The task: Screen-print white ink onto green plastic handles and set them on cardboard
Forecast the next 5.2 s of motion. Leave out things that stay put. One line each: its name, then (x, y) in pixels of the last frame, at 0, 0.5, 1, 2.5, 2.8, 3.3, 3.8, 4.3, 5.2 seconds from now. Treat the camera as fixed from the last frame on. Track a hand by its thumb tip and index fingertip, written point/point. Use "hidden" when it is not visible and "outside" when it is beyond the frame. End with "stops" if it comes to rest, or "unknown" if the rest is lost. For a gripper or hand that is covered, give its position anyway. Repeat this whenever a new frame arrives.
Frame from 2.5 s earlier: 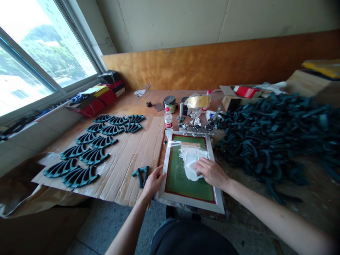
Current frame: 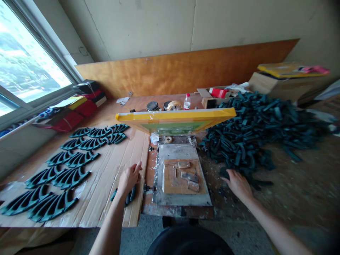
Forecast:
yellow-edged screen printing frame: (176, 122) (179, 121) (178, 173) (177, 156) (178, 122) (178, 123) (178, 123) (178, 123) (175, 174)
small squeegee: hidden hidden (181, 146) (181, 146) hidden hidden hidden hidden (180, 167)
green plastic handle: (226, 174) (182, 173) hidden hidden (183, 169) (120, 194) (115, 196) (107, 199) (107, 199)
green plastic handle: hidden hidden hidden hidden hidden hidden (216, 156) (180, 173) hidden
left hand: (141, 163)/(143, 170) (124, 120)/(136, 127) (147, 178)/(147, 170) (131, 152)/(143, 152) (136, 135)/(145, 134) (132, 192)/(136, 193) unknown
right hand: (227, 175)/(227, 173) (188, 174)/(179, 168) (201, 153)/(197, 148) (197, 139)/(197, 139) (188, 168)/(191, 170) (205, 158)/(202, 157) (215, 158)/(216, 156) (183, 174)/(176, 168) (183, 167)/(181, 171)

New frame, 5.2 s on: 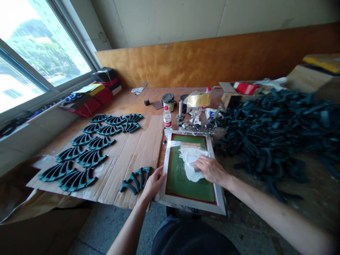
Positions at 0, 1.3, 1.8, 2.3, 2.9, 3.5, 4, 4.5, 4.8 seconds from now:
yellow-edged screen printing frame: (190, 171) (210, 118) (210, 118) (210, 118) (210, 118) (210, 118) (210, 118) (214, 126) (192, 170)
small squeegee: (195, 165) hidden hidden hidden hidden hidden hidden (200, 115) (200, 115)
green plastic handle: (148, 174) (148, 174) (148, 174) (148, 174) (148, 172) (132, 137) stops
green plastic handle: (141, 177) (141, 177) (141, 177) (141, 177) (142, 174) (127, 136) (124, 135) (128, 138) (128, 138)
green plastic handle: (134, 181) (134, 181) (134, 181) (134, 181) (135, 176) (123, 136) (120, 135) (124, 139) (124, 139)
green plastic handle: (128, 186) (128, 186) (128, 186) (128, 186) (128, 183) (112, 133) (113, 135) (120, 139) (120, 139)
green plastic handle: hidden (199, 167) (127, 189) (125, 191) (122, 191) (112, 136) (110, 137) (116, 140) (116, 140)
green plastic handle: hidden hidden hidden (246, 159) (197, 169) (195, 167) (193, 167) (199, 168) hidden
left hand: (165, 174)/(164, 167) (168, 138)/(173, 139) (138, 183)/(142, 187) (130, 188)/(128, 196) (148, 180)/(139, 180) (131, 147)/(129, 141) (133, 140)/(129, 136) (150, 124)/(166, 129) (165, 166)/(162, 159)
right hand: (200, 166)/(198, 169) (202, 167)/(205, 170) (236, 166)/(230, 162) (242, 159)/(247, 158) (206, 172)/(197, 168) unknown

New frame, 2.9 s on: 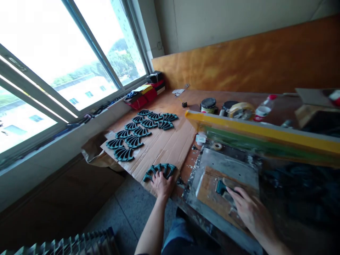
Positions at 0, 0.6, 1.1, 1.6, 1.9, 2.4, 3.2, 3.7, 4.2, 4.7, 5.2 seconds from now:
yellow-edged screen printing frame: (252, 137) (252, 137) (252, 137) (262, 149) (218, 188) (216, 188) (230, 176) (241, 135) (241, 135) (254, 136) (218, 188)
small squeegee: hidden hidden hidden (243, 131) (243, 131) (228, 197) (239, 147) hidden hidden hidden (230, 165)
green plastic handle: (172, 170) (165, 134) stops
green plastic handle: (166, 169) (159, 131) (158, 130) (161, 134) stops
green plastic handle: (160, 169) (157, 130) (156, 129) (158, 134) stops
green plastic handle: (155, 171) (151, 127) (151, 128) (155, 133) stops
green plastic handle: (149, 176) (152, 131) (150, 131) (152, 133) stops
green plastic handle: (226, 190) (226, 190) (226, 190) (229, 190) hidden hidden hidden (218, 184) (169, 170) (170, 171) (172, 171)
left hand: (170, 176)/(163, 173) (162, 142)/(161, 136) (165, 137)/(163, 133) (183, 128)/(198, 136) (189, 171)/(187, 163) (188, 174)/(188, 168) (184, 146)/(192, 150) (216, 185)/(222, 195) (171, 174)/(169, 176) (186, 121)/(199, 125) (189, 178)/(187, 167)

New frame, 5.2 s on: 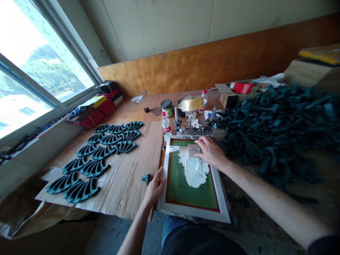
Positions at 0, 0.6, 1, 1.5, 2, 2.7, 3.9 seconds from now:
yellow-edged screen printing frame: (191, 175) (191, 175) (193, 176) (198, 122) (198, 122) (198, 122) (191, 175)
small squeegee: (193, 151) (195, 176) (194, 147) hidden hidden hidden (199, 173)
green plastic handle: hidden hidden hidden (198, 173) (140, 183) hidden (140, 188)
left hand: (166, 179)/(162, 169) (165, 178)/(164, 171) (161, 172)/(161, 165) (151, 138)/(159, 135) (145, 181)/(149, 191) (148, 140)/(153, 137) (165, 176)/(165, 170)
right hand: (198, 152)/(196, 143) (204, 179)/(196, 179) (196, 146)/(193, 134) (205, 172)/(207, 173) (248, 167)/(243, 165) (221, 175)/(207, 169) (206, 177)/(202, 181)

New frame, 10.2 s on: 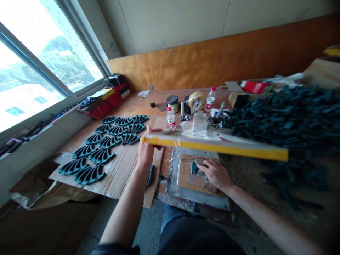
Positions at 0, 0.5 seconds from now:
yellow-edged screen printing frame: (205, 142) (193, 169)
small squeegee: (200, 124) (197, 149)
left hand: (150, 130)/(160, 137) (166, 174)/(165, 166)
right hand: (207, 167)/(204, 165) (199, 153)/(197, 150)

